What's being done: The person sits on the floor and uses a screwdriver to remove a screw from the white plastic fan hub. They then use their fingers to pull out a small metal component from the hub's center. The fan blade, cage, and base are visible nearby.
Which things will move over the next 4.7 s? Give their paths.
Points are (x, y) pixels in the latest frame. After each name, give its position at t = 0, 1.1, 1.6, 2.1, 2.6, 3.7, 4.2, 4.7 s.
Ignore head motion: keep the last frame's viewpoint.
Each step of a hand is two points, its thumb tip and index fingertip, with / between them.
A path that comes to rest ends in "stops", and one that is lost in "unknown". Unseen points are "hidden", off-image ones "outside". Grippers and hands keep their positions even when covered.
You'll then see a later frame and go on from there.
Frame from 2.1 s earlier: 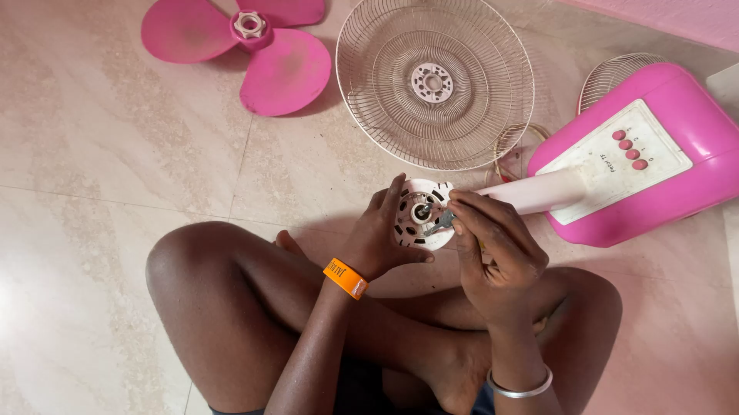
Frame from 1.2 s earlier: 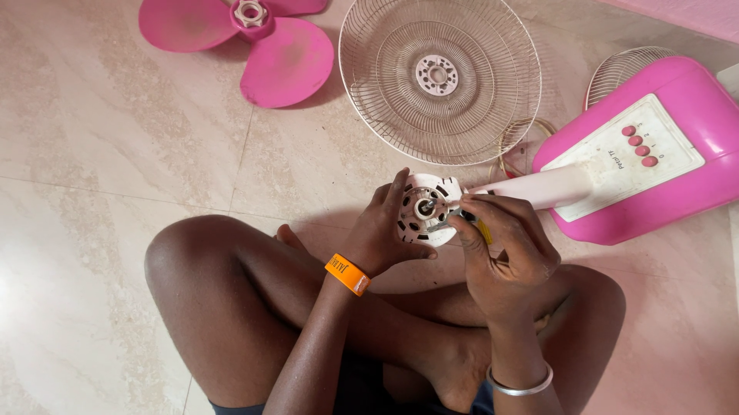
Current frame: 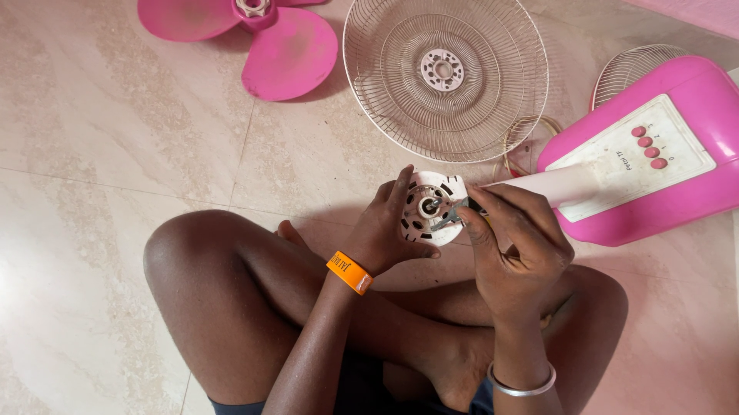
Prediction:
right hand: (458, 209)/(476, 187) (458, 212)/(478, 203) (460, 210)/(458, 194) (450, 216)/(468, 201) (458, 213)/(468, 195) (468, 214)/(485, 203) (470, 211)/(458, 195) (456, 219)/(470, 205)

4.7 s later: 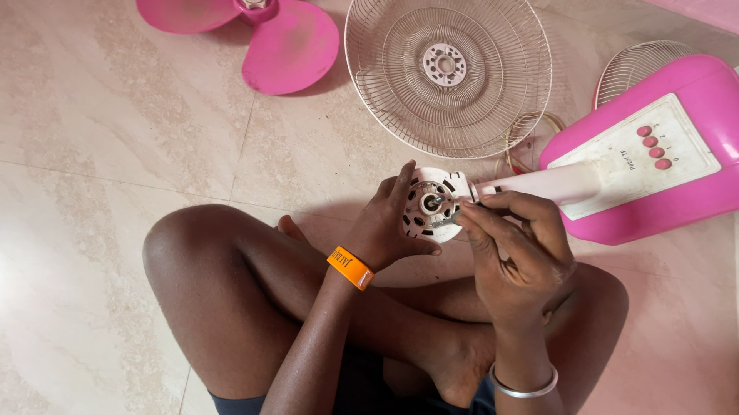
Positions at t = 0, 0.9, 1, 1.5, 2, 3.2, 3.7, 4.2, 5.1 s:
right hand: (456, 216)/(471, 203) (468, 206)/(480, 200) (469, 209)/(477, 199) (457, 217)/(472, 205) (463, 210)/(471, 202) (475, 213)/(472, 194) (458, 218)/(477, 212) (468, 213)/(467, 198) (458, 218)/(463, 205)

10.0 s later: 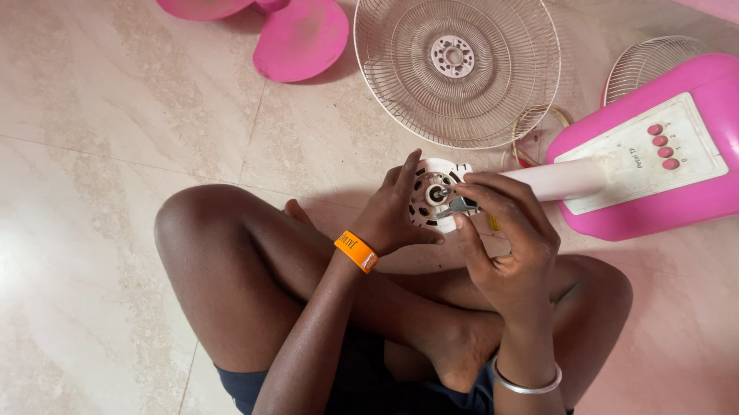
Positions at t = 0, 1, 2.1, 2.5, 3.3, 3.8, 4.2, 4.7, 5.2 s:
metal screwdriver shaft: (445, 213) (463, 206) (418, 244) (402, 253) (501, 255) (463, 153) (451, 157) (446, 148) (433, 150)
gray screwdriver handle: (463, 205) (538, 185) (455, 235) (463, 249) stops
left hand: (442, 245)/(414, 147) (442, 241)/(439, 161) (440, 238)/(438, 163) (439, 234)/(439, 160) (442, 236)/(407, 145) (445, 242)/(416, 151) (448, 241)/(415, 147) (444, 229)/(417, 147) (422, 173)/(426, 159)
right hand: (458, 213)/(465, 189) (548, 187)/(556, 164) (453, 245)/(460, 226) (411, 257)/(404, 252) (515, 255)/(515, 235) (477, 143)/(482, 135) (467, 149)/(469, 141) (460, 144)/(454, 132) (452, 145)/(436, 132)

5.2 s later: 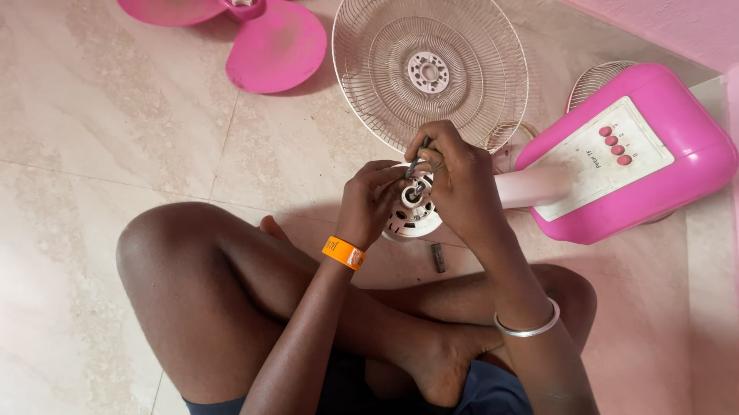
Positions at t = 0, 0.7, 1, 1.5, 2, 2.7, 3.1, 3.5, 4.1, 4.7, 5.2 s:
pink and white fan body with motor hub: (545, 184) (548, 185) (552, 181) (552, 174) (548, 186) (541, 182) (545, 182) (551, 175) (558, 177) stops
metal screwdriver shaft: (417, 158) (417, 160) (420, 166) (424, 162) (421, 162) (419, 165) (420, 170) (426, 167) (429, 168) (423, 166) (429, 158)
right hand: (434, 154)/(420, 141) (421, 159)/(417, 149) (403, 155)/(427, 149) (414, 153)/(422, 150) (415, 153)/(416, 150) (420, 152)/(419, 134) (416, 160)/(415, 140) (419, 155)/(434, 143) (437, 161)/(417, 139) (428, 150)/(417, 142) (420, 143)/(425, 127)

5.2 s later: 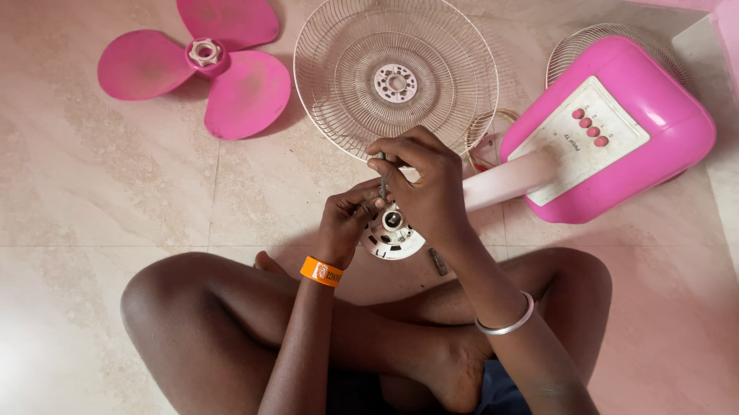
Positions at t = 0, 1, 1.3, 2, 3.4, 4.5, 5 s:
right hand: (372, 165)/(373, 149) (386, 174)/(369, 156) (395, 181)/(361, 158) (368, 179)/(378, 164) (366, 184)/(370, 159) (371, 183)/(369, 161) (375, 177)/(375, 158)

